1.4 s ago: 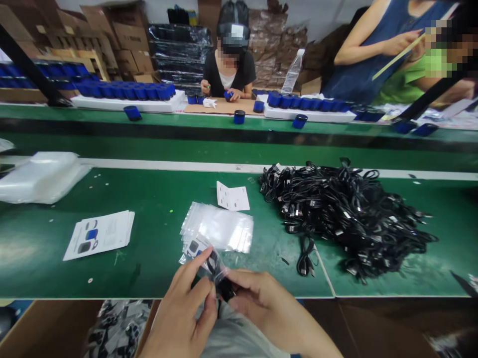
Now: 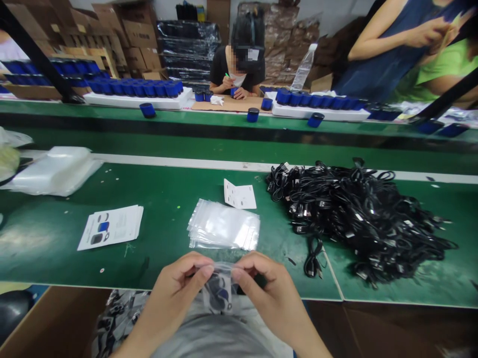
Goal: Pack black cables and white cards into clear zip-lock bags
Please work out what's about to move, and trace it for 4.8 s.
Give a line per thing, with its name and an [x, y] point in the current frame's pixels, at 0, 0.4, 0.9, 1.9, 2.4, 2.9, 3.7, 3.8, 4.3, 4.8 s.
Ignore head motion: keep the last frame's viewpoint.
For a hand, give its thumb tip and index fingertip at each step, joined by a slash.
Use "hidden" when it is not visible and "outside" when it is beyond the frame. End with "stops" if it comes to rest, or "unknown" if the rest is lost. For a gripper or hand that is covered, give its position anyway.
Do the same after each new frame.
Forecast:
clear zip-lock bag with black cable and white card: [220, 289] [227, 290] [226, 291] [221, 302] [145, 317] hidden hidden hidden hidden hidden
empty clear zip-lock bag: hidden hidden hidden hidden hidden [222, 229] [196, 261] [196, 261] [197, 264] [191, 259]
left hand: [210, 265]/[214, 272] [208, 268]/[210, 281] [212, 273]/[218, 281] [213, 279]/[216, 293] [164, 304]/[164, 326] unknown
right hand: [235, 270]/[232, 282] [239, 268]/[237, 282] [234, 272]/[229, 281] [228, 277]/[224, 288] [217, 256]/[220, 240] [230, 246]/[220, 246] [216, 271]/[217, 283] [211, 275]/[214, 287] [207, 278]/[209, 292] [216, 277]/[212, 288]

